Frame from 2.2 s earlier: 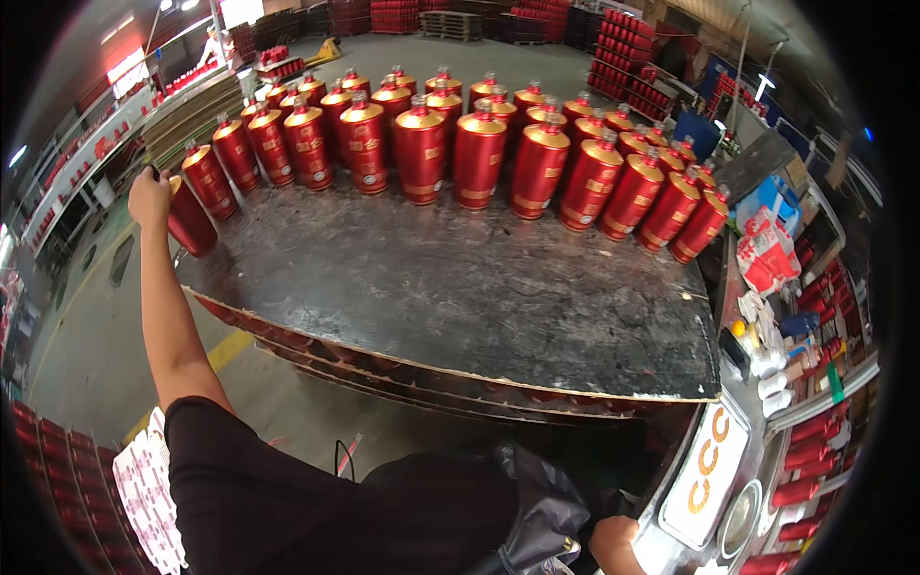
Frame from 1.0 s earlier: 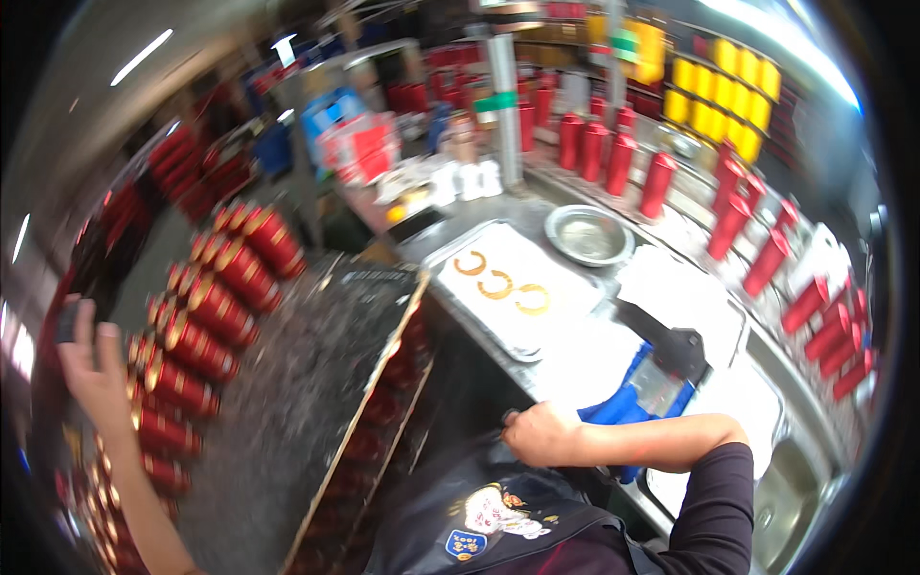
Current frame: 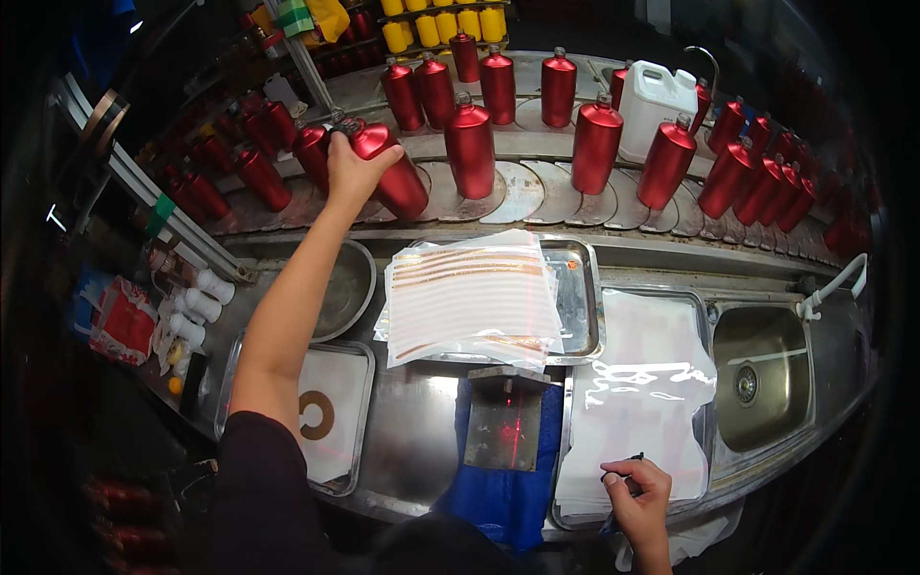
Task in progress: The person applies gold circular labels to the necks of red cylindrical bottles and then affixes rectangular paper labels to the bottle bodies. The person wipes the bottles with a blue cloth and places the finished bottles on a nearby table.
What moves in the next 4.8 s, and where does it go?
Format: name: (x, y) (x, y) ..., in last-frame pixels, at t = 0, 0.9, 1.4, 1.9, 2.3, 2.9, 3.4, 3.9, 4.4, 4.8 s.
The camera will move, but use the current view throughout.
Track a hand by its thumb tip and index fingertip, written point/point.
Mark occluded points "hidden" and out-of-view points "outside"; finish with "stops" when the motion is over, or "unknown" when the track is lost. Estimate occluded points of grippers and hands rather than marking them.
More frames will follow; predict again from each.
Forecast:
red bottle with plain body: (388, 172) (372, 467) (381, 471) (384, 462) (384, 460) (380, 456) (382, 448) (378, 434) (386, 448) (384, 439)
white cover sheet: (640, 395) (640, 395) (640, 395) (655, 421) (648, 389) (692, 390) (695, 364) (728, 452) (687, 519) outside
dark blue scraper: (611, 523) hidden hidden hidden (640, 490) (712, 494) (672, 448) (751, 494) (692, 555) (623, 534)
left hand: (394, 150)/(352, 133) (377, 468)/(353, 387) (376, 497)/(361, 395) (361, 491)/(353, 389) (363, 488)/(350, 389) (368, 459)/(348, 388) (371, 469)/(348, 388) (355, 444)/(345, 372) (364, 464)/(333, 375) (421, 468)/(358, 398)
right hand: (609, 480)/(606, 470) (578, 515)/(579, 500) (571, 495)/(574, 478) (562, 497)/(573, 491) (655, 443)/(652, 442) (746, 457)/(758, 451) (680, 413)/(690, 404) (782, 461)/(786, 438) (720, 533)/(731, 534) (642, 486)/(659, 455)

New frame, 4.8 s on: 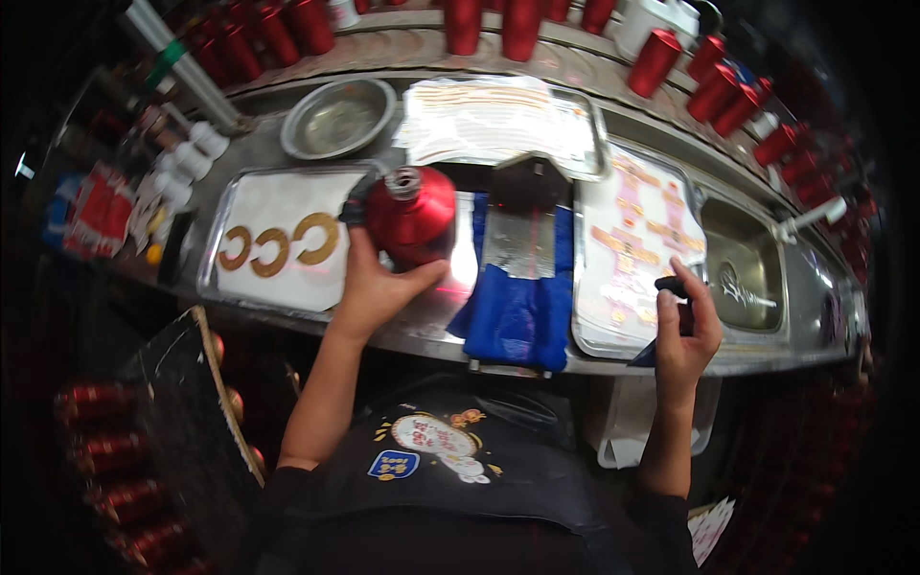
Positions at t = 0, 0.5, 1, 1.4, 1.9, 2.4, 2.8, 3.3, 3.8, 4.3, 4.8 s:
gold C-shaped label: (315, 239) (305, 234) (330, 205) (305, 204) (256, 193) (295, 210) (335, 278) (395, 310) (356, 220) (345, 194) (352, 179)
dark blue scraper: (647, 354) hidden hidden hidden hidden hidden (442, 399) (491, 397) (526, 272) hidden hidden
left hand: (442, 269)/(379, 194) (333, 243)/(312, 218) (344, 220)/(329, 208) (286, 219)/(255, 198) (244, 199)/(226, 190) (283, 192)/(268, 186) (359, 267)/(312, 213) (416, 301)/(357, 239) (397, 234)/(367, 206) (409, 233)/(370, 184) (421, 230)/(387, 178)
right hand: (661, 300)/(676, 266) (517, 296)/(520, 237) (527, 293)/(530, 244) (539, 288)/(540, 242) (541, 290)/(544, 245) (404, 339)/(392, 309) (407, 324)/(371, 313) (474, 316)/(451, 297) (484, 213)/(482, 188) (460, 197)/(458, 164) (460, 208)/(457, 148)

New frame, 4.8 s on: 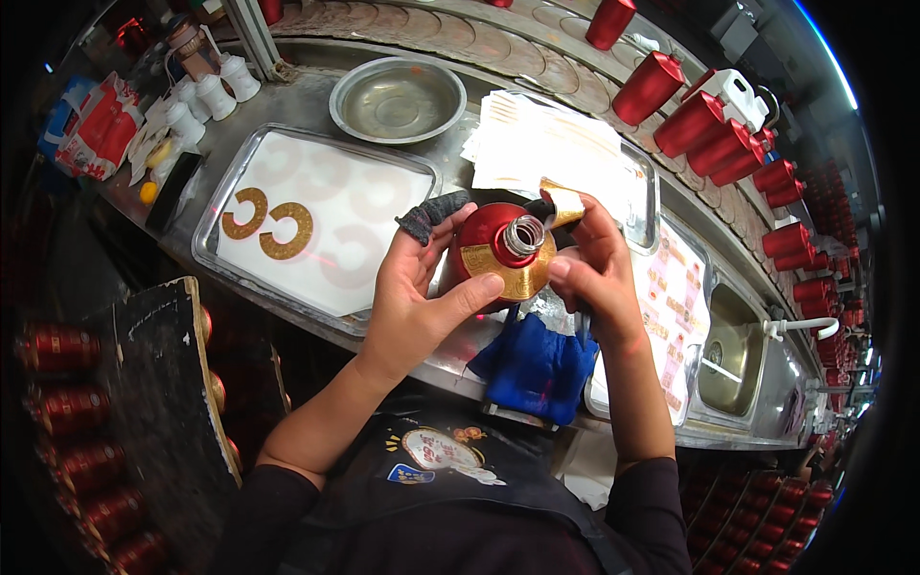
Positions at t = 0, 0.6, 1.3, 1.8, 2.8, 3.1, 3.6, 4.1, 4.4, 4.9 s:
gold C-shaped label: (522, 276) (519, 278) (512, 279) (513, 280) (517, 280) (516, 277) (513, 272) (502, 276) stops
left hand: (496, 284)/(463, 204) (494, 281)/(463, 204) (497, 280)/(463, 203) (497, 280)/(463, 203) (496, 260)/(469, 203) (523, 284)/(472, 203) (532, 289)/(476, 210) (512, 313)/(497, 201) (492, 274)/(486, 206) (475, 268)/(478, 223)
right hand: (541, 271)/(545, 195) (539, 265)/(540, 195) (538, 262)/(535, 196) (539, 257)/(534, 196) (538, 269)/(533, 198) (537, 273)/(533, 200) (542, 262)/(534, 197) (539, 257)/(536, 211) (531, 271)/(540, 218) (534, 273)/(544, 217)

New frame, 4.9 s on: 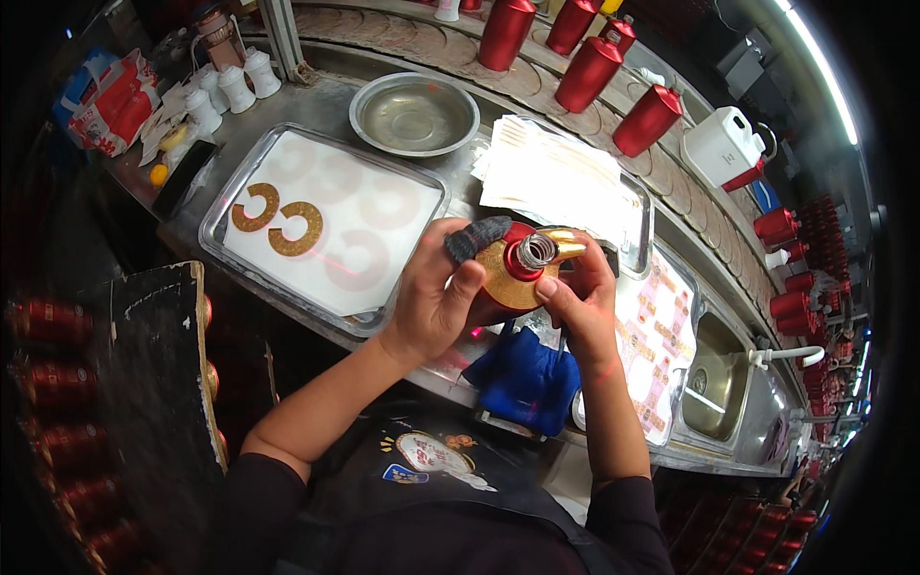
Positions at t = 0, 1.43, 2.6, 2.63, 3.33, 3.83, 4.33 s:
gold C-shaped label: (510, 286) (495, 285) (501, 251) (501, 250) (496, 277) (507, 290) (506, 284)
dark blue scraper: hidden (557, 329) (579, 349) (579, 349) (575, 352) (558, 348) hidden
left hand: (483, 273)/(487, 235) (498, 326)/(491, 226) (495, 291)/(478, 239) (496, 290)/(478, 238) (431, 268)/(414, 212) (487, 271)/(462, 217) (504, 284)/(474, 223)
right hand: (536, 284)/(546, 235) (536, 264)/(542, 239) (570, 267)/(558, 247) (570, 267)/(558, 247) (563, 274)/(562, 261) (547, 292)/(569, 259) (535, 284)/(562, 251)

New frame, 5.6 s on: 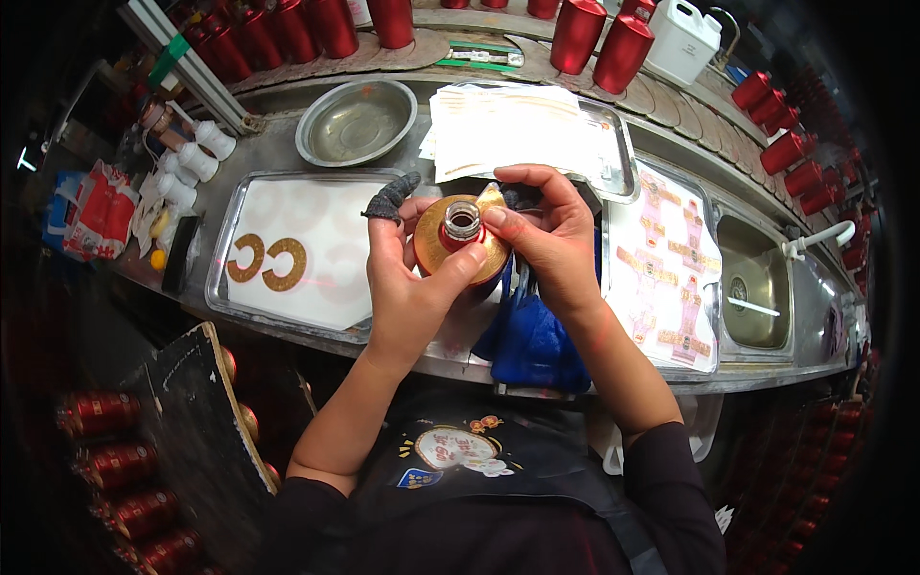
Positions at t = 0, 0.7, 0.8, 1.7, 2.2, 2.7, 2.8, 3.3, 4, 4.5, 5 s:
gold C-shaped label: (453, 254) (469, 269) (467, 269) (471, 263) (472, 265) (470, 265) (468, 267) (469, 273) (467, 279) (469, 283) (483, 268)
dark blue scraper: (523, 285) (535, 323) (523, 339) (530, 334) (526, 327) (535, 308) (537, 304) (547, 283) (527, 263) (478, 323) (464, 308)
left hand: (480, 245)/(430, 201) (450, 279)/(442, 183) (449, 280)/(436, 192) (465, 280)/(452, 216) (466, 280)/(451, 213) (462, 282)/(446, 213) (460, 288)/(442, 215) (459, 291)/(436, 212) (465, 297)/(444, 217) (483, 312)/(452, 227) (503, 291)/(451, 226)
right hand: (491, 215)/(497, 173) (503, 244)/(506, 216) (488, 264)/(495, 232) (484, 275)/(484, 233) (487, 257)/(484, 230) (475, 264)/(480, 228) (475, 279)/(481, 235) (537, 272)/(545, 231) (525, 232)/(538, 204) (492, 338)/(471, 329) (491, 325)/(463, 323)

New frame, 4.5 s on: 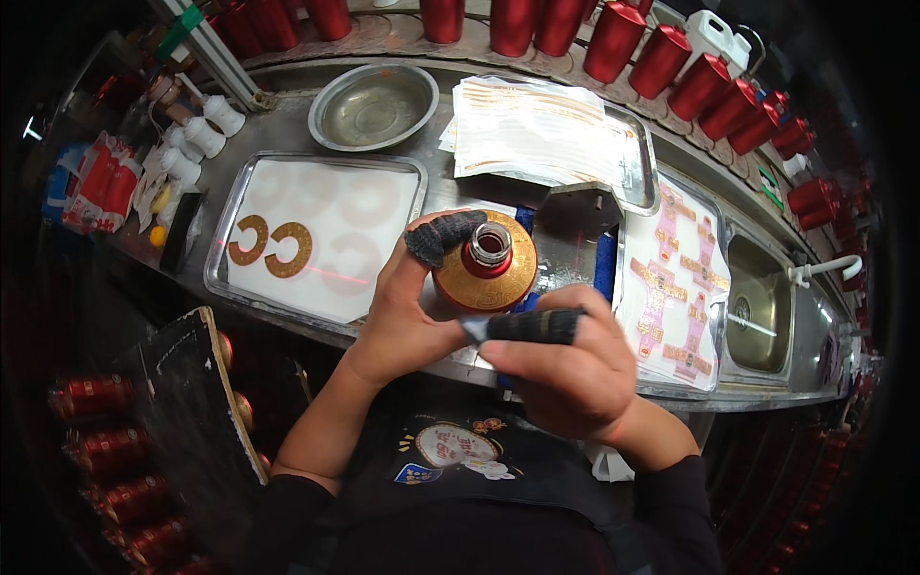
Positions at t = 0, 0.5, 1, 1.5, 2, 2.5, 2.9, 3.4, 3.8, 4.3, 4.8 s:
red bottle with plain body: (482, 267) (493, 256) (493, 260) (513, 258) (501, 259) (501, 259) (494, 259) (488, 268) (481, 260) (494, 270) (504, 288)
gold C-shaped label: (486, 287) (501, 273) (486, 266) (508, 265) (491, 266) (506, 272) (491, 278) (485, 290) (477, 281) (492, 289) (505, 311)
dark blue scraper: (496, 333) (482, 316) (517, 287) (520, 297) (518, 292) (480, 310) (548, 297) (556, 228) (530, 185) (564, 232) (525, 203)
left hand: (497, 318)/(472, 227) (519, 297)/(472, 226) (510, 322)/(486, 208) (533, 310)/(502, 217) (537, 309)/(494, 211) (535, 295)/(476, 219) (530, 295)/(471, 229) (500, 324)/(486, 225) (451, 324)/(484, 209) (503, 327)/(484, 228) (510, 352)/(485, 226)
right hand: (508, 349)/(490, 341) (507, 335)/(481, 333) (532, 302)/(521, 293) (524, 312)/(518, 302) (517, 309)/(520, 296) (479, 347)/(466, 329) (529, 332)/(528, 313) (541, 219)/(550, 200) (519, 186)/(528, 170) (546, 224)/(552, 205) (497, 210)/(501, 188)

